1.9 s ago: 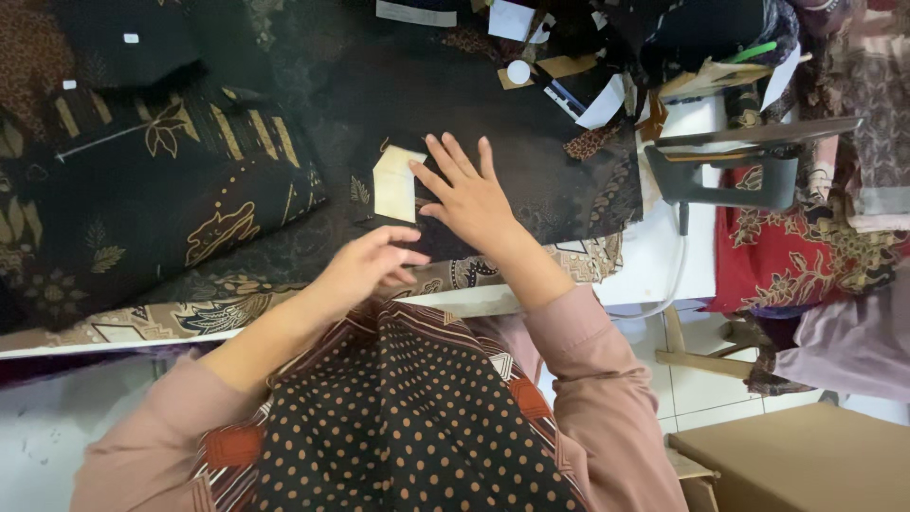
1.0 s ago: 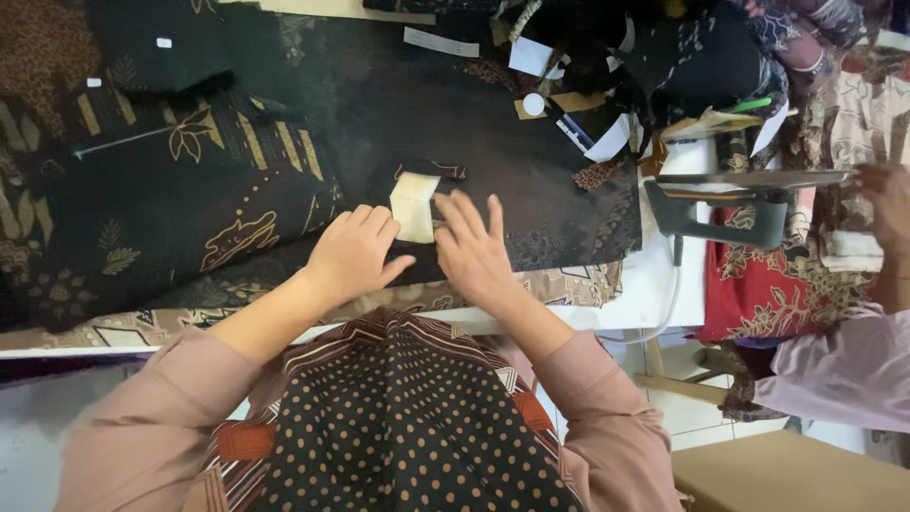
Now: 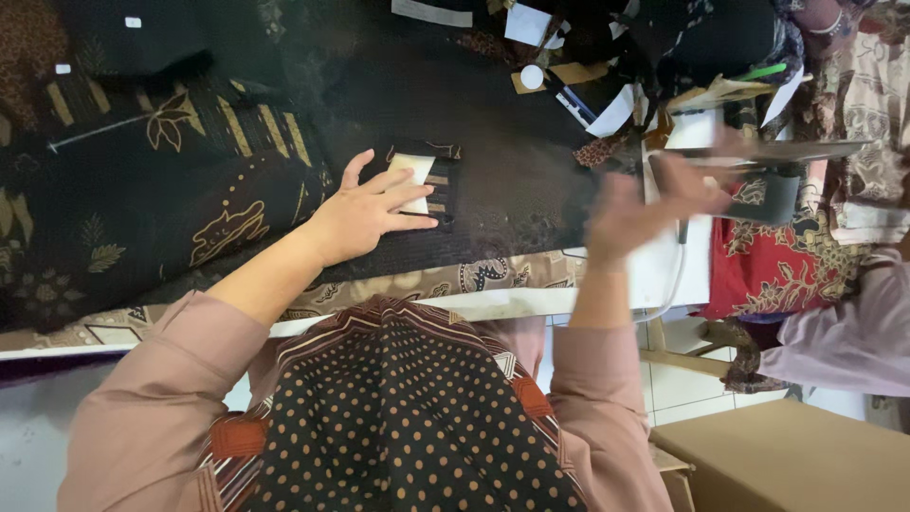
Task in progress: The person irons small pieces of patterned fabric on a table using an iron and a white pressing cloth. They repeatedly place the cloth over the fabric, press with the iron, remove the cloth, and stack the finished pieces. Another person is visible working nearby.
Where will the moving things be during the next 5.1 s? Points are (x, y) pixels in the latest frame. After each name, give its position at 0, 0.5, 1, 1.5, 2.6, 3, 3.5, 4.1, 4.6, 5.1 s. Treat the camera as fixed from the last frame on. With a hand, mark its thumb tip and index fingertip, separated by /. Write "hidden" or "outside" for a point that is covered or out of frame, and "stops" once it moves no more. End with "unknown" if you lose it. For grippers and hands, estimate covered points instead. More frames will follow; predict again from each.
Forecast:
dark green clothes iron: (742, 178) (731, 158) (491, 233) (447, 220) (496, 221) (710, 129) (731, 165) stops
black batik pocket piece: (429, 185) (429, 182) (427, 176) (424, 177) (424, 177) (424, 177) (424, 177) (437, 182) (424, 223) (414, 209)
left hand: (386, 217)/(432, 226) (385, 212)/(431, 223) (384, 210)/(416, 193) (363, 188)/(357, 127) (367, 212)/(344, 149) (351, 207)/(342, 152) (361, 172)/(357, 148) (437, 165)/(435, 160) (417, 218)/(414, 221) (414, 180)/(406, 178)
right hand: (610, 175)/(649, 160) (749, 166)/(763, 171) (442, 244)/(479, 233) (396, 238)/(433, 222) (444, 224)/(483, 213) (733, 126)/(723, 140) (660, 197)/(712, 192) (451, 248)/(463, 216) (433, 255)/(438, 237) (431, 238)/(431, 227)

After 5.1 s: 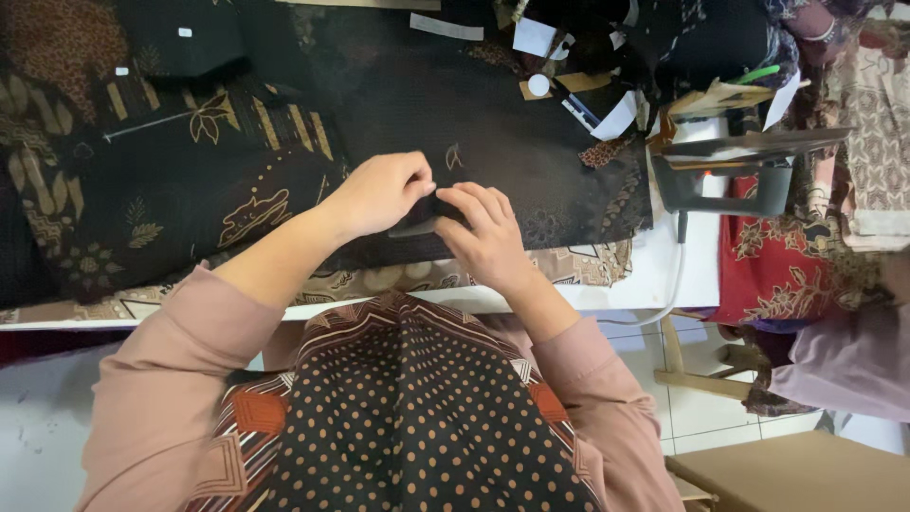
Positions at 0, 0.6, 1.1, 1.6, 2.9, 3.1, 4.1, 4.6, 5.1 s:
cream pocket-shaped pressing template: hidden hidden (523, 118) (583, 100) stops
black batik pocket piece: (427, 210) (425, 156) (429, 173) (420, 181) (417, 184) (421, 180) (208, 173) (192, 164) (182, 172)
left hand: (428, 185)/(421, 183) (450, 218)/(444, 211) (428, 216)/(433, 191) (396, 208)/(379, 190) (384, 194)/(381, 169) (378, 227)/(381, 212) (139, 154)/(99, 110) (121, 145)/(106, 124) (119, 151)/(99, 129)
right hand: (441, 236)/(441, 225) (452, 194)/(447, 184) (578, 107)/(579, 96) (456, 204)/(463, 193) (448, 220)/(454, 187) (455, 235)/(458, 214) (252, 115)/(232, 115) (231, 112)/(215, 108) (221, 136)/(198, 112)

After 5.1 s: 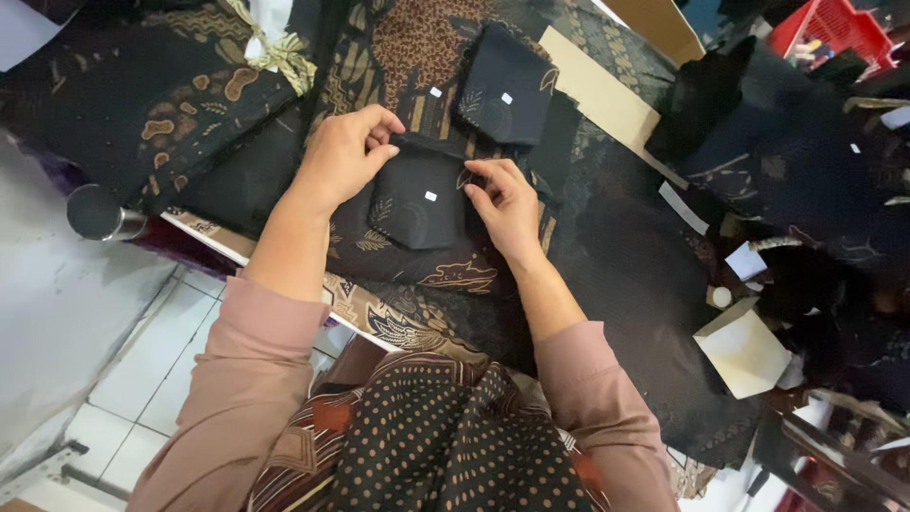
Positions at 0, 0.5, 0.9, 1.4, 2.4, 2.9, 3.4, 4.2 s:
left hand: (394, 151)/(396, 127) (394, 196)/(394, 111) (386, 184)/(382, 117) (377, 218)/(391, 185) (376, 218)/(388, 180) (372, 216)/(389, 178) (379, 211)/(390, 173) (433, 235)/(443, 177)
right hand: (468, 189)/(470, 164) (455, 200)/(466, 162) (445, 208)/(463, 160) (445, 209)/(464, 161) (422, 256)/(409, 236) (410, 282)/(414, 235) (437, 243)/(452, 199) (469, 167)/(475, 166)

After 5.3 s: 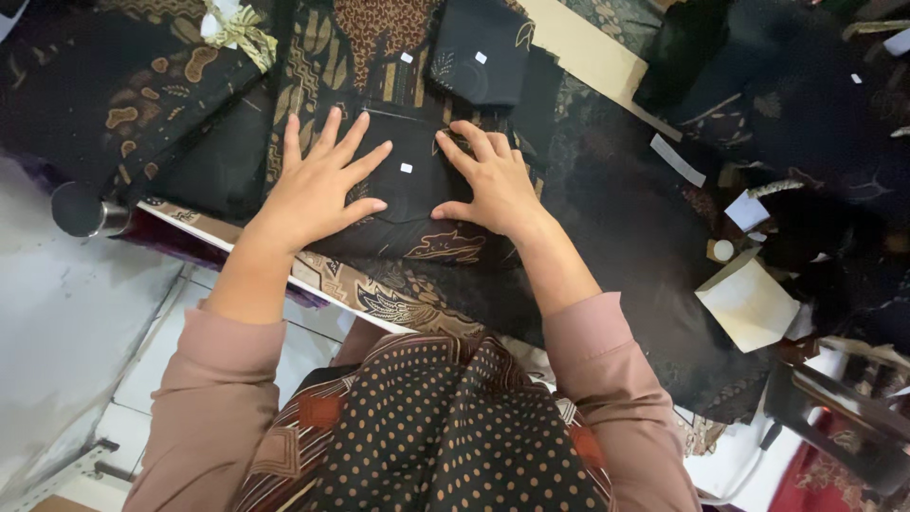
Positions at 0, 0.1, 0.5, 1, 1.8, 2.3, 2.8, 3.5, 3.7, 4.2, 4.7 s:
black batik pocket piece: (402, 168) (402, 168) (401, 166) (410, 163) (410, 163) (410, 163) (386, 142) (473, 9) (488, 7) (489, 10) (615, 118)
left hand: (381, 209)/(386, 147) (381, 210)/(387, 148) (380, 205)/(385, 143) (305, 161)/(289, 169) outside outside (357, 90)/(318, 64) outside outside outside (793, 160)/(843, 134)
right hand: (437, 220)/(440, 135) (437, 220)/(438, 135) (502, 192)/(508, 157) (593, 315)/(606, 294) (607, 308)/(623, 291) (607, 307)/(620, 292) (579, 309)/(596, 288) (584, 313)/(602, 294) (584, 313)/(605, 294) (592, 309)/(613, 289) (702, 389)/(701, 375)

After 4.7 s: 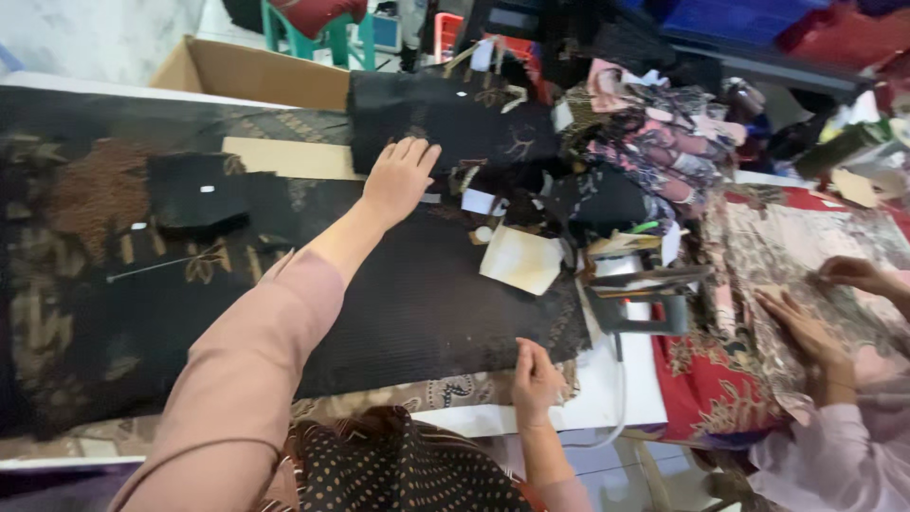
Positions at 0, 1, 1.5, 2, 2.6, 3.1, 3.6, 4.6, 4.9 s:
cream pocket-shaped pressing template: (522, 259) (522, 259) (522, 259) (522, 259) (522, 259) (522, 259) (507, 295) (412, 332) (399, 338)
black batik pocket piece: (405, 154) (388, 254) (390, 323) (392, 325) (391, 325) (406, 240) (420, 298) (409, 315) (400, 327)
left hand: (427, 177)/(433, 151) (403, 332)/(410, 318) (388, 397)/(410, 366) (389, 407)/(409, 369) (384, 404)/(403, 368) (369, 254)/(381, 239) (441, 354)/(452, 326) (378, 324)/(371, 282) (400, 371)/(402, 334)
right hand: (529, 348)/(524, 339) (507, 359)/(530, 336) (400, 324)/(403, 314) (405, 324)/(401, 317) (419, 356)/(403, 340) (502, 326)/(505, 310) (488, 329)/(506, 312) (425, 388)/(415, 363) (404, 396)/(405, 366)

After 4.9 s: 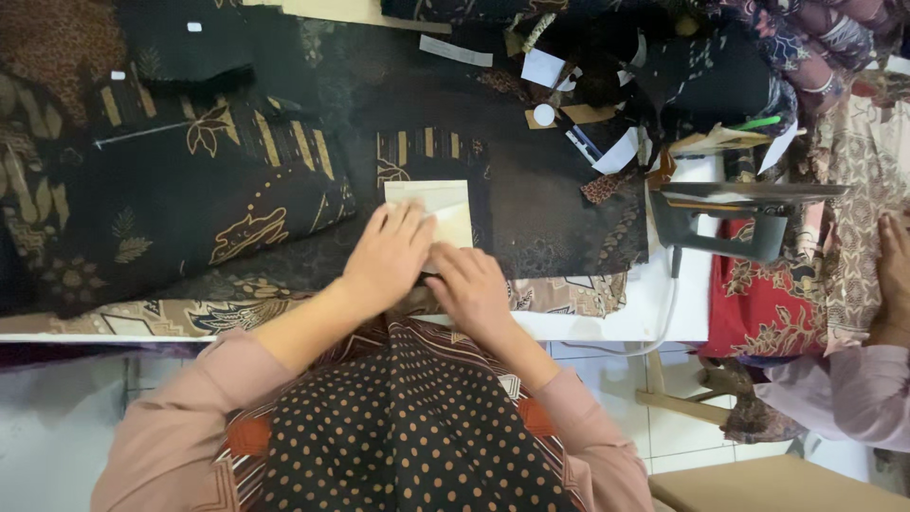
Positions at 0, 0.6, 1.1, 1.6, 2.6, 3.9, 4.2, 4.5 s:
left hand: (425, 251)/(430, 209) (421, 261)/(422, 215) (424, 262)/(426, 219) (427, 262)/(428, 219) (427, 260)/(431, 219) (427, 253)/(440, 221) (432, 262)/(440, 224) (446, 247)/(446, 200)
right hand: (429, 281)/(433, 250) (436, 263)/(449, 233) (440, 261)/(450, 232) (440, 261)/(449, 230) (443, 258)/(452, 231) (469, 252)/(467, 243) stops

